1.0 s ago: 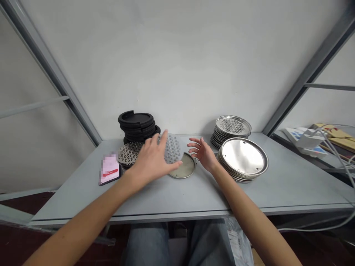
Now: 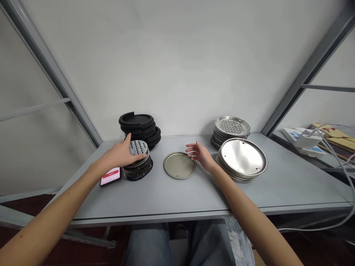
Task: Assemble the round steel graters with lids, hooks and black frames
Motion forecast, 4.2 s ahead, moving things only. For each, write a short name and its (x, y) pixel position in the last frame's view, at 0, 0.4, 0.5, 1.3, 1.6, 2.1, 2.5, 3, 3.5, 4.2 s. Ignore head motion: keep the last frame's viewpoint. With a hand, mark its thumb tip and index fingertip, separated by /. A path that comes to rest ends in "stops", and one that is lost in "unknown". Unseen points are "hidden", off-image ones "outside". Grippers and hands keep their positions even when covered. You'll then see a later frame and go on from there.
round steel lid: (179, 165) (179, 165) (179, 165) (179, 164) (181, 161) (242, 151) (243, 155) stops
left hand: (145, 154)/(132, 134) (143, 152)/(133, 138) (142, 152)/(132, 138) (181, 183)/(173, 153) (182, 182)/(174, 148) (181, 182)/(179, 155) (178, 174)/(179, 164) (178, 171)/(179, 168) (177, 171)/(178, 171) (178, 172)/(178, 171)
right hand: (196, 141)/(187, 146) (196, 141)/(187, 147) (196, 140)/(188, 146) (187, 155)/(184, 151) (191, 147)/(190, 143) (264, 141)/(265, 139) (264, 146)/(262, 142) (258, 146)/(258, 140) (246, 143)/(238, 136) (229, 154)/(226, 140)

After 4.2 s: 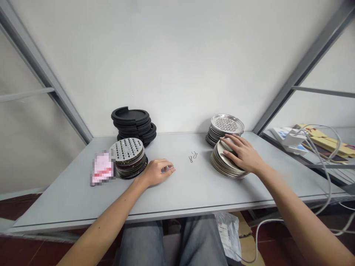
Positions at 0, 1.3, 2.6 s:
right hand: (224, 152)/(221, 138) (191, 144)/(187, 140) (194, 153)/(191, 153)

